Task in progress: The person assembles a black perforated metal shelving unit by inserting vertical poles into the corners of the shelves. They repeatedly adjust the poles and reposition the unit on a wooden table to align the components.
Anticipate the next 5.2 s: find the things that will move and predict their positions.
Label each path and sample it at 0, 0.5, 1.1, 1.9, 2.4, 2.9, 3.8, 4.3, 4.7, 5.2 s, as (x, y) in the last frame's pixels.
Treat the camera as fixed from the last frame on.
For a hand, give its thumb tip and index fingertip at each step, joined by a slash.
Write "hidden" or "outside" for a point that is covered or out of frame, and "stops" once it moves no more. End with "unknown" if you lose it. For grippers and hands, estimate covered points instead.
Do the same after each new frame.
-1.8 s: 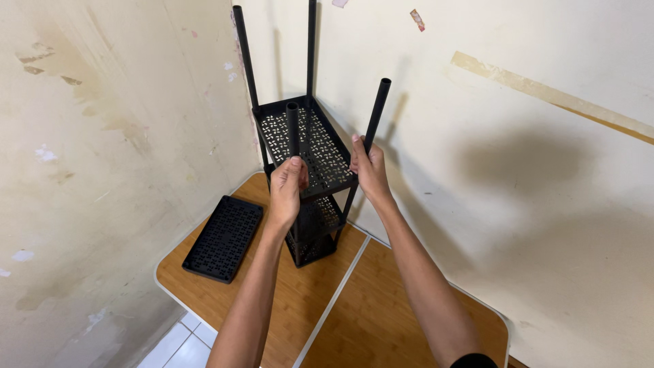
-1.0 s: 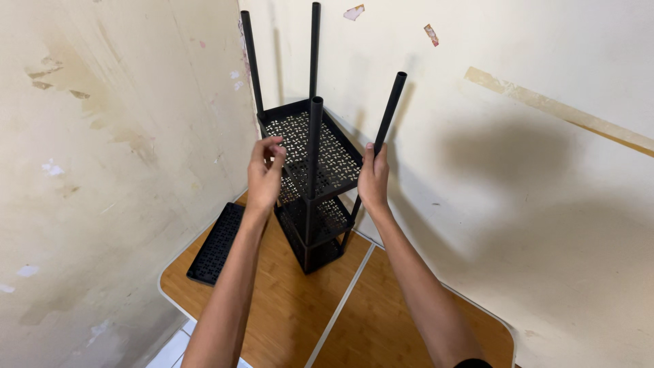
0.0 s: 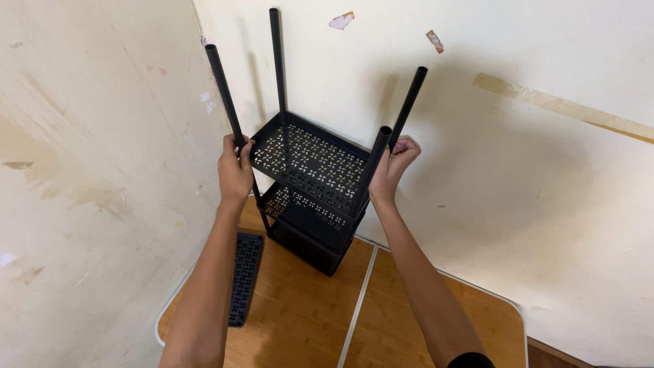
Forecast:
black perforated shelving unit with poles: (312, 182) (322, 193) (331, 202) (337, 228) (337, 247) (327, 246) (322, 230) (321, 233) stops
left hand: (246, 144)/(244, 140) (259, 159)/(257, 155) (268, 180)/(261, 182) (266, 186)/(275, 210) (253, 210)/(266, 230) (233, 96)/(230, 91) (224, 106)/(243, 130) (214, 107)/(232, 141) (230, 134)/(251, 153) (231, 136)/(244, 165)
right hand: (387, 140)/(397, 143) (407, 176)/(382, 174) (400, 172)/(391, 195) (409, 180)/(400, 201) (441, 188)/(413, 205) (424, 91)/(404, 86) (409, 108)/(393, 119) (409, 122)/(394, 148) (402, 134)/(384, 148) (383, 136)/(392, 159)

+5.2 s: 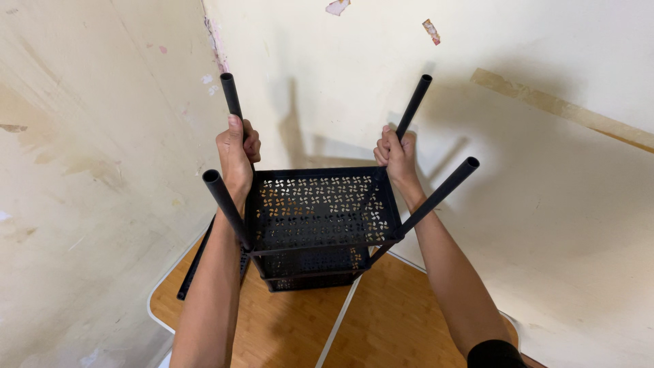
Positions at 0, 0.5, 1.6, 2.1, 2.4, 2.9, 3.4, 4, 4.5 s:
black perforated shelving unit with poles: (319, 223) (318, 219) (318, 217) (319, 221) (321, 221) (317, 224) (329, 234) (331, 249) (329, 247)
left hand: (229, 114)/(242, 146) (222, 56)/(236, 89) (214, 61)/(233, 100) (216, 62)/(231, 103) (211, 63)/(229, 104) (208, 66)/(232, 102) (189, 148)/(237, 138) (232, 166)/(253, 191) (208, 161)/(245, 190)
right hand: (386, 125)/(393, 150) (430, 59)/(408, 79) (430, 64)/(422, 90) (436, 65)/(422, 95) (443, 76)/(418, 102) (447, 82)/(411, 97) (487, 143)/(439, 138) (477, 157)/(443, 175) (482, 146)/(446, 175)

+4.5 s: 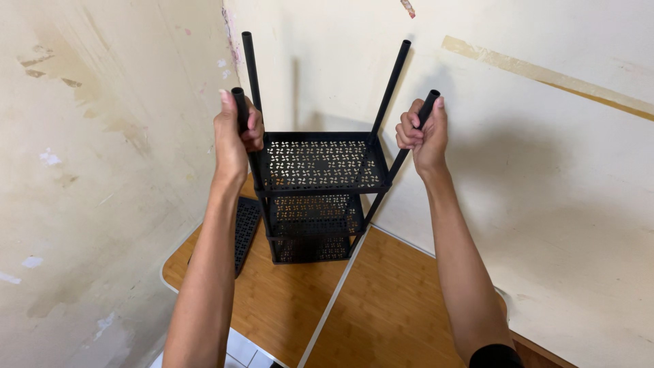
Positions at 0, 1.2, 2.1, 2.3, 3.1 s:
black perforated shelving unit with poles: (318, 184) (310, 166) stops
left hand: (219, 91)/(248, 126) (244, 19)/(237, 49) (235, 19)/(242, 62) (226, 21)/(238, 62) (235, 29)/(248, 65)
right hand: (448, 96)/(420, 126) (417, 29)/(408, 67) (411, 41)/(404, 74) (414, 39)/(405, 74) (405, 59)/(389, 73)

